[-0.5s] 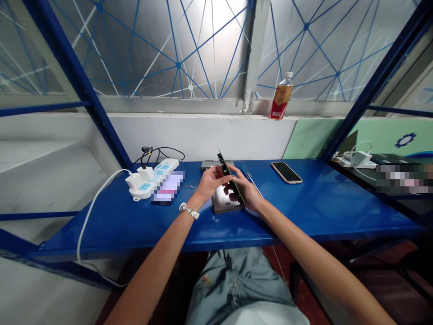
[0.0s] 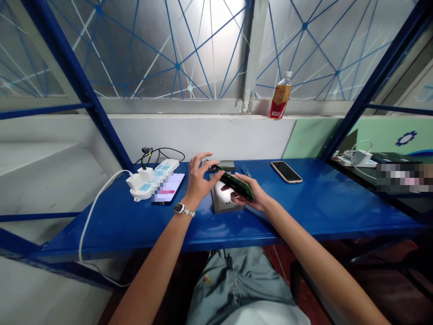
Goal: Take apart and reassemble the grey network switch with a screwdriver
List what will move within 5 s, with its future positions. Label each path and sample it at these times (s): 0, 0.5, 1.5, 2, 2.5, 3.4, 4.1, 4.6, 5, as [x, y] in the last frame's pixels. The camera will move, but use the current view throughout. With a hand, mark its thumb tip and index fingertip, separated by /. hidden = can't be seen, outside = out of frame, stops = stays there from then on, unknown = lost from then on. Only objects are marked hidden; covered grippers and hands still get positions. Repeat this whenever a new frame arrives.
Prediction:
green circuit board with black Ethernet ports: [234, 182] [221, 169] [218, 176] [216, 175] [217, 175] [220, 175] [228, 171] [235, 186] [231, 181]
left hand: [223, 171]/[218, 165] [211, 165]/[209, 176] [217, 166]/[218, 175] [215, 167]/[217, 175] [214, 166]/[217, 176] [213, 168]/[212, 172] [233, 192]/[227, 161] [233, 194]/[233, 163] [221, 183]/[221, 161]
right hand: [234, 173]/[223, 180] [230, 181]/[229, 175] [216, 211]/[217, 169] [218, 210]/[218, 170] [221, 207]/[219, 173] [231, 183]/[225, 177] [233, 172]/[236, 188] unknown

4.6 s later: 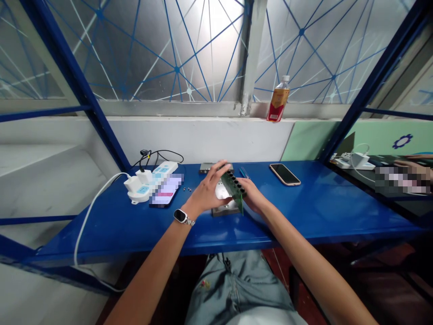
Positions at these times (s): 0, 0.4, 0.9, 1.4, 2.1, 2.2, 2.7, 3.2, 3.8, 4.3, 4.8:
green circuit board with black Ethernet ports: [233, 190] [230, 184] [233, 181] [228, 179] [228, 181] [228, 181] [225, 175] [225, 174] [216, 174] [215, 174] [225, 169]
left hand: [232, 197]/[231, 166] [220, 186]/[220, 163] [220, 184]/[224, 168] [228, 182]/[226, 182] [233, 190]/[225, 183] [232, 189]/[225, 183] [220, 177]/[219, 178] [218, 174]/[217, 180] [219, 175]/[220, 175] [217, 176]/[219, 171] [213, 170]/[215, 170]

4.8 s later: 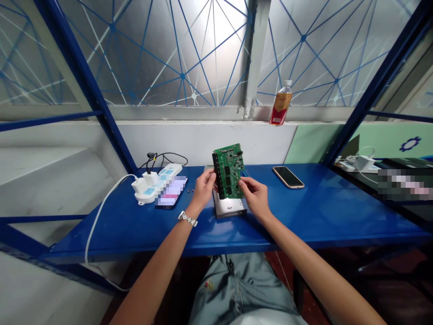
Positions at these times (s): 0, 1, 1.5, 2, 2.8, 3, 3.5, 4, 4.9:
green circuit board with black Ethernet ports: [229, 172] [235, 177] [232, 186] [234, 186] [227, 174] [227, 177] [233, 184] [229, 180] [224, 178]
left hand: [217, 172]/[219, 172] [218, 175]/[222, 173] [222, 177]/[223, 168] [231, 189]/[229, 177] [218, 173]/[214, 173] [223, 176]/[218, 176] [230, 183]/[224, 180] [229, 179]/[221, 179] [227, 178]/[226, 177]
right hand: [239, 183]/[236, 182] [246, 177]/[239, 180] [235, 185]/[233, 176] [231, 190]/[230, 174] [236, 183]/[234, 187] [237, 181]/[237, 188] [232, 185]/[233, 192] [236, 181]/[238, 188] [226, 202]/[226, 179]

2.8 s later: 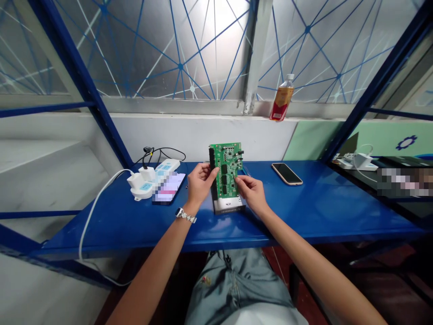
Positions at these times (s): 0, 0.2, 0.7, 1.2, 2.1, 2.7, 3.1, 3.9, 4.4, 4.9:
green circuit board with black Ethernet ports: [226, 170] [226, 173] [232, 180] [228, 176] [223, 173] [230, 171] [233, 175] [236, 177] [232, 183] [234, 185]
left hand: [217, 169]/[213, 169] [222, 171]/[217, 172] [229, 178]/[223, 176] [228, 175]/[220, 175] [226, 174]/[225, 173] [225, 174]/[221, 172] [222, 173]/[221, 171] [219, 172]/[218, 162] [225, 177]/[222, 167] [231, 185]/[228, 170]
right hand: [235, 179]/[233, 183] [237, 177]/[236, 184] [231, 180]/[232, 188] [235, 177]/[237, 184] [225, 198]/[225, 175] [236, 184]/[233, 179] [242, 176]/[240, 184] [251, 182]/[237, 174] [237, 187]/[237, 177] [237, 189]/[237, 179]

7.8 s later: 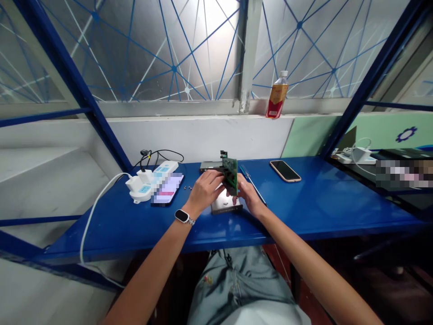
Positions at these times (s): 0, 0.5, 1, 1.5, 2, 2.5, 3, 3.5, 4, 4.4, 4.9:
green circuit board with black Ethernet ports: [229, 173] [224, 167] [218, 168] [223, 173] [222, 181] [229, 180] [230, 172] [222, 173] [218, 175] [217, 175] [226, 172]
left hand: [225, 185]/[227, 181] [228, 180]/[224, 178] [219, 172]/[217, 175] [214, 176]/[202, 174] [192, 180]/[205, 177] [222, 186]/[222, 181] [217, 178]/[216, 174] [219, 176]/[222, 179] [221, 180]/[219, 192] [217, 175]/[219, 189] [219, 175]/[215, 186]
right hand: [239, 181]/[226, 170] [225, 196]/[225, 171] [227, 189]/[220, 177] [238, 177]/[238, 179] [239, 181]/[238, 179] [244, 176]/[245, 169] [245, 177]/[259, 156] [231, 190]/[226, 185] [224, 200]/[220, 181] [231, 201]/[238, 196] [237, 186]/[232, 185]

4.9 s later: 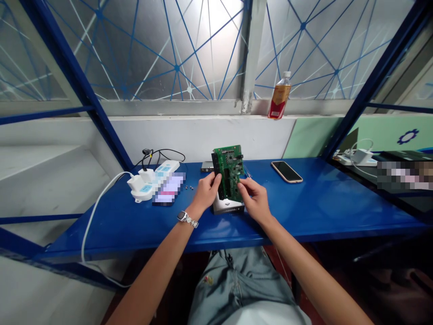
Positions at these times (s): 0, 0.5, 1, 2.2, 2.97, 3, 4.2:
green circuit board with black Ethernet ports: [229, 172] [230, 177] [231, 182] [227, 179] [227, 178] [227, 178] [221, 171]
left hand: [221, 175]/[217, 186] [225, 181]/[222, 181] [230, 188]/[227, 185] [229, 189]/[225, 184] [220, 189]/[224, 184] [220, 189]/[224, 184] [230, 194]/[220, 165]
right hand: [240, 186]/[234, 185] [236, 184]/[231, 185] [234, 185]/[225, 191] [226, 175]/[228, 176] [227, 177]/[232, 176] [227, 178]/[232, 176] [229, 179]/[233, 180]

